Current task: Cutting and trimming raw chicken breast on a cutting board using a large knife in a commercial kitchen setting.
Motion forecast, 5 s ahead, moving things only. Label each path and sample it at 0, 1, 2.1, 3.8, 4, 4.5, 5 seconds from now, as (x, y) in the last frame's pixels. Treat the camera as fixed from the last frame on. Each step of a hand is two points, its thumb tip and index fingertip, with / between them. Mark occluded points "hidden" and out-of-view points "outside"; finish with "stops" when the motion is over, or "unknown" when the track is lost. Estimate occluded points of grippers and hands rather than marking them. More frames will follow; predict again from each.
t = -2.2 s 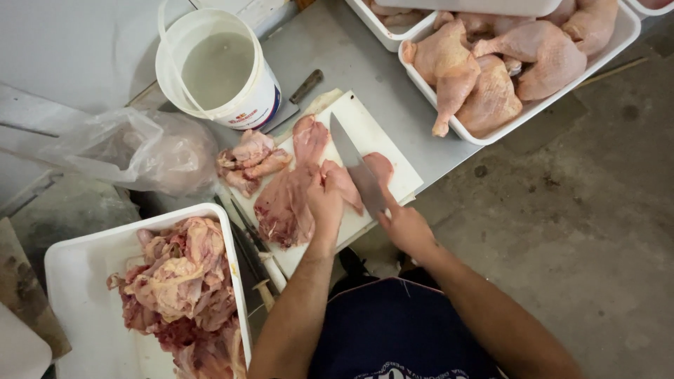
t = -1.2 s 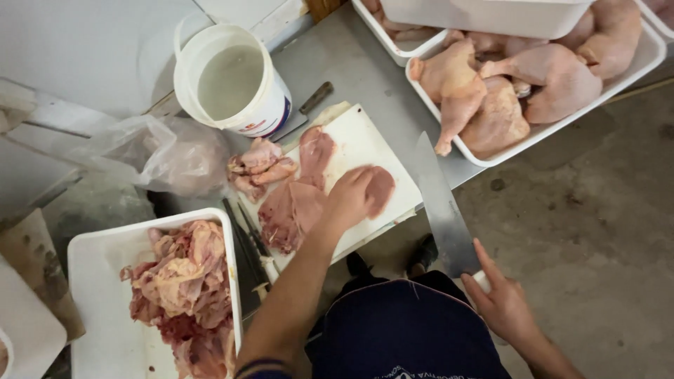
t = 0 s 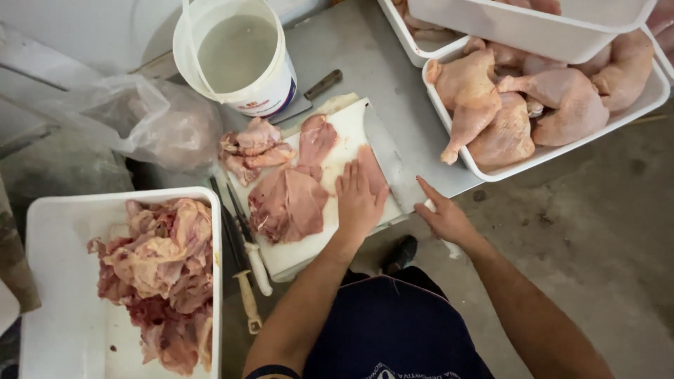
large white-handled knife: (400, 175) (397, 207) (425, 236) (451, 229) (463, 231) (482, 224) (495, 209)
rounded chicken breast fillet: (370, 174) (374, 180) (374, 172) (315, 197) (316, 195) (336, 195) (404, 97)
left hand: (388, 186)/(363, 165) (395, 189)/(357, 163) (358, 183)/(358, 164) (306, 210)/(300, 208) (324, 203)/(299, 201) (341, 204)/(327, 181) (413, 95)/(404, 80)
right hand: (415, 209)/(415, 179) (410, 241)/(411, 209) (453, 277)/(449, 239) (489, 275)/(479, 234) (501, 273)/(490, 235) (519, 270)/(510, 231) (517, 262)/(526, 227)

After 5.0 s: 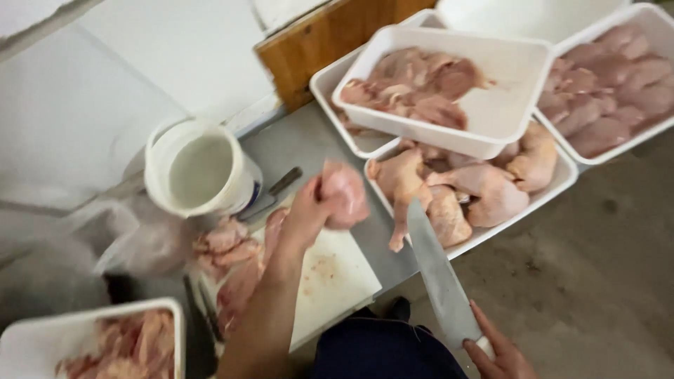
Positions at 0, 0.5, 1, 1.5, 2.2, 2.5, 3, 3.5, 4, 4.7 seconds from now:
large white-handled knife: (444, 286) (470, 307) (453, 267) (421, 271) (435, 290) (425, 298) (351, 273) (328, 260) (372, 327) (404, 329)
rounded chicken breast fillet: (343, 195) (505, 96) (484, 107) stops
small tapered chicken breast piece: (277, 226) (277, 226) (277, 226) (283, 226) (319, 245) (325, 243) (321, 251) (329, 245) (333, 247) (294, 259)
left hand: (343, 200)/(337, 185) (503, 88)/(509, 89) (309, 167)/(308, 156) (281, 223)/(276, 230) (322, 278)/(310, 269) (328, 248)/(322, 229) (314, 249)/(310, 232) (326, 249)/(318, 229) (324, 235)/(322, 225) (308, 226)/(295, 223)
right hand: (470, 342)/(475, 302) (474, 368)/(495, 335) (474, 325)/(481, 287) (457, 328)/(451, 282) (472, 353)/(469, 307) (465, 362)/(458, 312) (374, 325)/(375, 284) (351, 302)/(347, 267) outside/(394, 342) outside/(433, 347)

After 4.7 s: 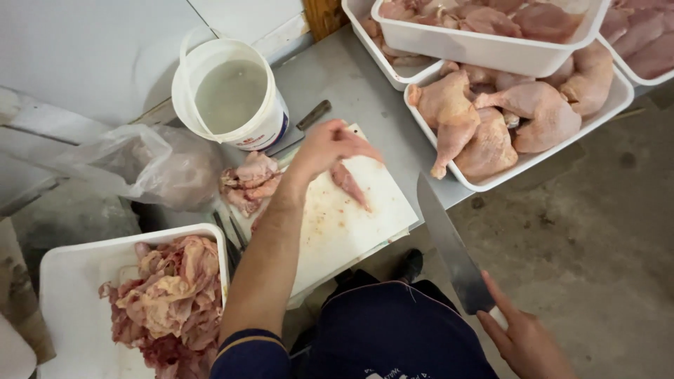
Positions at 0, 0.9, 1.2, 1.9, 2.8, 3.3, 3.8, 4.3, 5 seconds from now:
large white-handled knife: (456, 256) (464, 245) (459, 240) (389, 185) (389, 206) (392, 224) (403, 248) (412, 237) (387, 210)
small tapered chicken breast piece: (349, 184) (371, 182) (376, 177) (366, 183) (361, 189) (361, 188) (363, 181) (365, 185) (358, 190)
narrow chicken strip: (360, 146) (301, 151) stops
left hand: (363, 149)/(350, 145) (372, 188)/(367, 180) (381, 168)/(383, 182) (378, 187)/(368, 163) (396, 196)/(362, 163) (396, 196)/(362, 164) (384, 188)/(362, 162) (362, 169)/(363, 169) (357, 167)/(355, 167)
right hand: (481, 316)/(486, 272) (491, 304)/(494, 262) (483, 301)/(489, 261) (399, 222)/(404, 195) (398, 242)/(404, 214) (405, 259)/(408, 226) (425, 286)/(424, 251) (434, 281)/(435, 246) (403, 248)/(405, 217)

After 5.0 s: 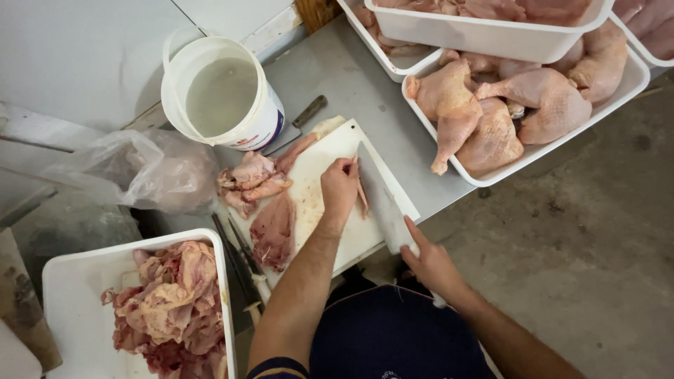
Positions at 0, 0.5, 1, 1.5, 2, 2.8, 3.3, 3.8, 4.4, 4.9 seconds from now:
large white-handled knife: (386, 208) (386, 208) (410, 253) (431, 249) (465, 250) (452, 204) (442, 196) (456, 185) (648, 82) (659, 79)
small tapered chicken breast piece: (357, 187) (358, 186) (362, 180) (363, 184) (352, 173) (342, 189) (345, 190) (350, 201) (526, 1) (535, 19)
narrow chicken strip: (296, 152) (296, 152) (296, 152) (296, 152) (296, 152) (304, 146) (331, 179) hidden hidden hidden
left hand: (355, 164)/(353, 164) (352, 166)/(348, 166) (349, 168)/(347, 170) (353, 168)/(355, 159) (352, 172)/(338, 168) (289, 156)/(292, 151) (343, 186)/(337, 182) (349, 210)/(351, 200) outside outside
right hand: (404, 247)/(406, 215) (406, 247)/(407, 214) (442, 291)/(433, 253) (460, 295)/(457, 254) (497, 298)/(494, 256) (486, 256)/(484, 216) (476, 248)/(474, 210) (495, 239)/(491, 195) outside outside

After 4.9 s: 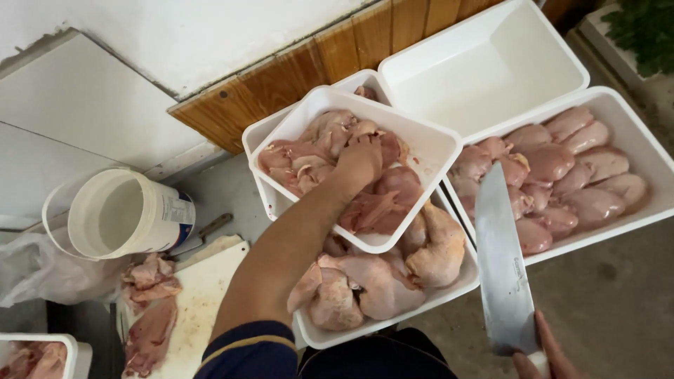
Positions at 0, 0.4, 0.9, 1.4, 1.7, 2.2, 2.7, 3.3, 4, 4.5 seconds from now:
large white-handled knife: (503, 276) (513, 283) (477, 260) (403, 279) (324, 319) (308, 360) (314, 349) (248, 333) (242, 345) (227, 317)
large chicken breast: (383, 147) (372, 134) (231, 170) (245, 274) (232, 303) (207, 319) (226, 297) (227, 299) (220, 309) (202, 310)
left hand: (379, 159)/(375, 141) (368, 139)/(369, 132) (233, 185)/(228, 164) (221, 284)/(221, 271) (234, 294)/(238, 283) (213, 309)/(216, 304) (232, 304)/(233, 286) (226, 300)/(217, 288) (216, 297)/(214, 287) (223, 310)/(207, 288)
right hand: (520, 358)/(541, 313) (523, 359)/(546, 319) (496, 338)/(509, 291) (406, 375)/(424, 317) outside/(347, 363) outside outside outside/(270, 342) outside/(258, 360) (228, 361)/(243, 328)

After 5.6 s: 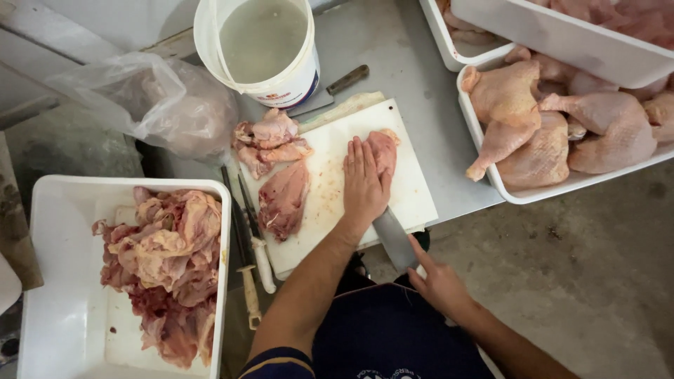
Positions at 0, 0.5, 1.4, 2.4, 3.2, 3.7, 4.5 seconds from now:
large white-handled knife: (392, 232) (430, 258) (357, 170) (415, 252) (364, 231) (352, 230) (425, 245)
chicken tenderloin strip: hidden hidden (348, 171) (321, 184) (330, 195) (330, 196) (335, 194)
left hand: (387, 169)/(366, 143) (348, 165)/(345, 166) (341, 164)/(337, 153) (320, 183)/(306, 186) (315, 212)/(312, 221) (318, 222)/(313, 227) (327, 213)/(332, 195)
right hand: (410, 273)/(411, 236) (455, 309)/(457, 266) (370, 221)/(374, 184) (449, 312)/(448, 270) (419, 257)/(386, 233) (419, 255)/(380, 229) (473, 306)/(462, 255)

